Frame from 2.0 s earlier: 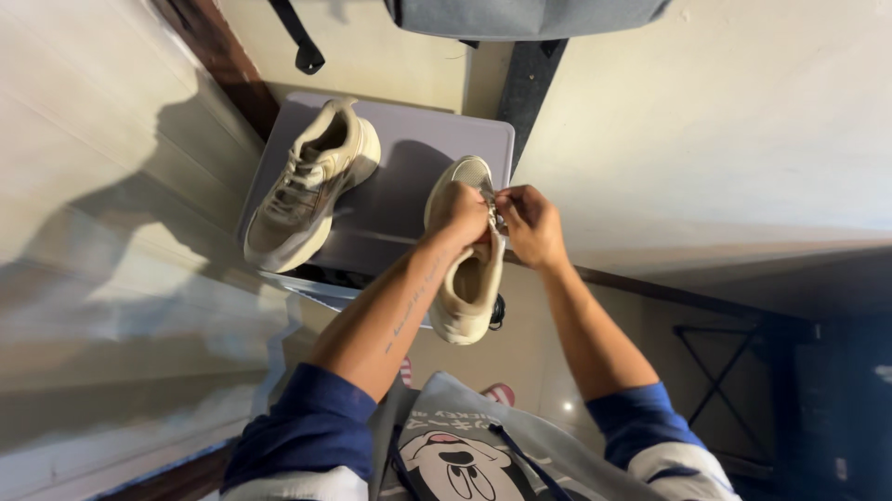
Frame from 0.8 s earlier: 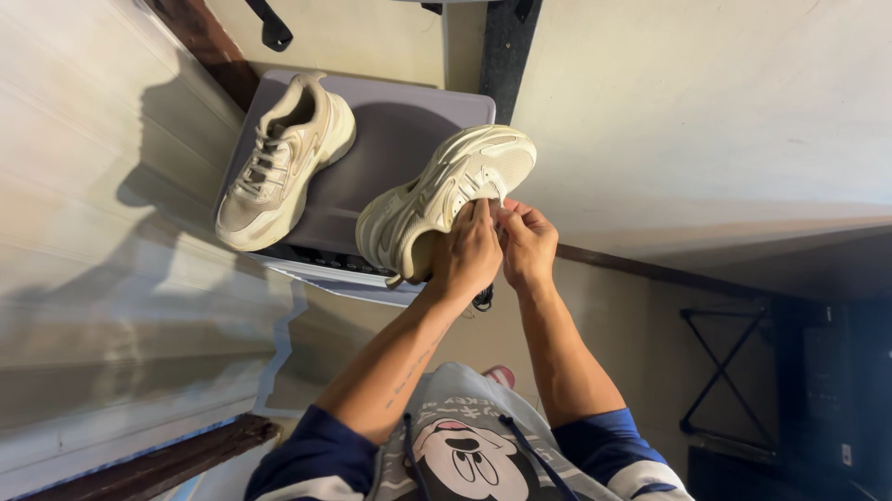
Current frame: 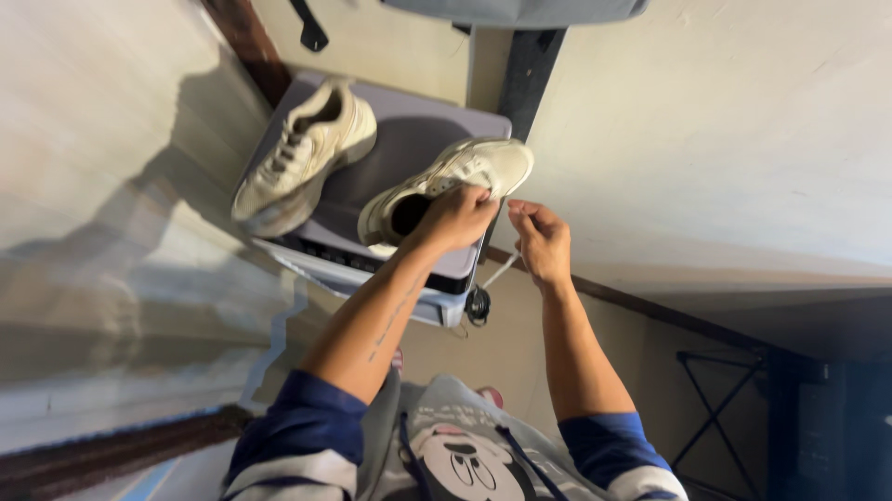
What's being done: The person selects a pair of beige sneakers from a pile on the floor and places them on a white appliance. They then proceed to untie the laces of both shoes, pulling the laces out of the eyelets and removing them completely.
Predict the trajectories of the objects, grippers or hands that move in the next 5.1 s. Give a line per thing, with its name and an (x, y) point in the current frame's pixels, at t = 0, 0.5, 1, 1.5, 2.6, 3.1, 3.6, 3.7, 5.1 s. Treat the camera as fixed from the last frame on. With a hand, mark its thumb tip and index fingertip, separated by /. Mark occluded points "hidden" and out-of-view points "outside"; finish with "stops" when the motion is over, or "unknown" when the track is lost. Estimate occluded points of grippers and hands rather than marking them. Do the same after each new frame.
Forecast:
cream shoelace: (505, 262) (578, 233) (537, 212) (567, 183) (581, 217) (447, 89) (460, 99) (463, 79) (449, 116)
left hand: (487, 202)/(486, 205) (565, 273)/(579, 251) (507, 70)/(539, 97) (534, 86)/(560, 82) (576, 242)/(573, 231) (433, 101)/(437, 95) (465, 113)/(479, 102) (455, 95)/(459, 94) (387, 158)/(394, 136)
right hand: (513, 212)/(509, 207) (660, 171)/(644, 157) (617, 276)/(620, 268) (575, 237)/(570, 239) (596, 173)/(564, 193) (482, 92)/(471, 96) (472, 87)/(471, 94) (492, 92)/(496, 100) (454, 251)/(464, 193)

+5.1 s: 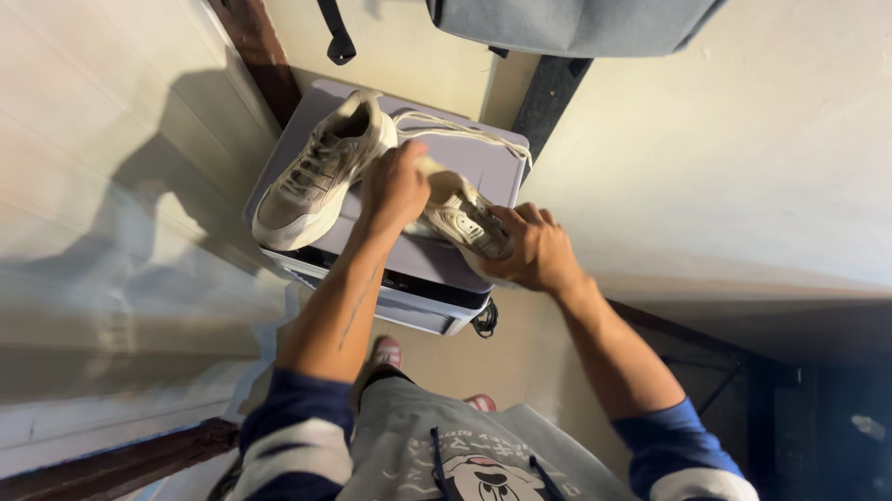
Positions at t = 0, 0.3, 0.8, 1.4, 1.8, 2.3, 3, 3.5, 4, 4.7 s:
beige sneaker: (460, 220) (474, 207) (505, 222) (592, 338) (536, 337) (567, 334) (607, 342) (617, 353) stops
left hand: (415, 170)/(422, 149) (465, 133)/(477, 120) (497, 232)/(486, 176) (596, 347)/(584, 314) (535, 338)/(534, 330) (561, 336)/(563, 326) (610, 348)/(609, 337) (609, 352)/(602, 337) (621, 340)/(612, 323) (367, 310)/(371, 293)
right hand: (484, 266)/(495, 209) (451, 283)/(502, 226) (484, 307)/(548, 270) (580, 384)/(632, 369) (528, 362)/(560, 350) (548, 351)/(579, 352) (597, 365)/(620, 362) (613, 362)/(631, 364) (642, 343)/(665, 339) (430, 295)/(441, 266)

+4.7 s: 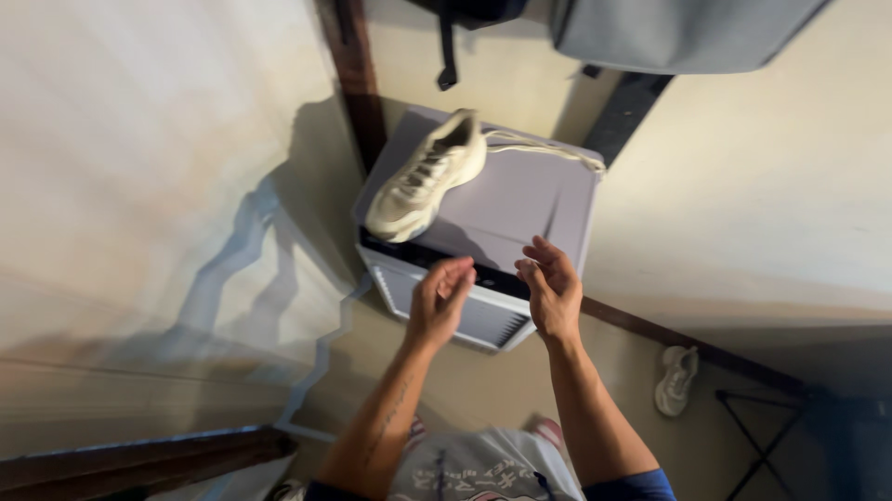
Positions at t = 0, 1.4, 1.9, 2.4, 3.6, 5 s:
beige sneaker: (426, 177) (430, 203) (438, 205) stops
cream shoelace: (420, 173) (420, 173) (420, 173) (429, 174) (431, 164) (448, 169)
left hand: (470, 274)/(469, 263) (430, 152)/(429, 154) (423, 155)/(434, 152) (438, 162)/(440, 161) (455, 147)/(446, 154) (450, 149)/(444, 150)
right hand: (528, 264)/(536, 240) (456, 152)/(459, 147) (445, 156)/(457, 143) (463, 154)/(462, 154) (471, 162)/(465, 156) (519, 162)/(510, 160)

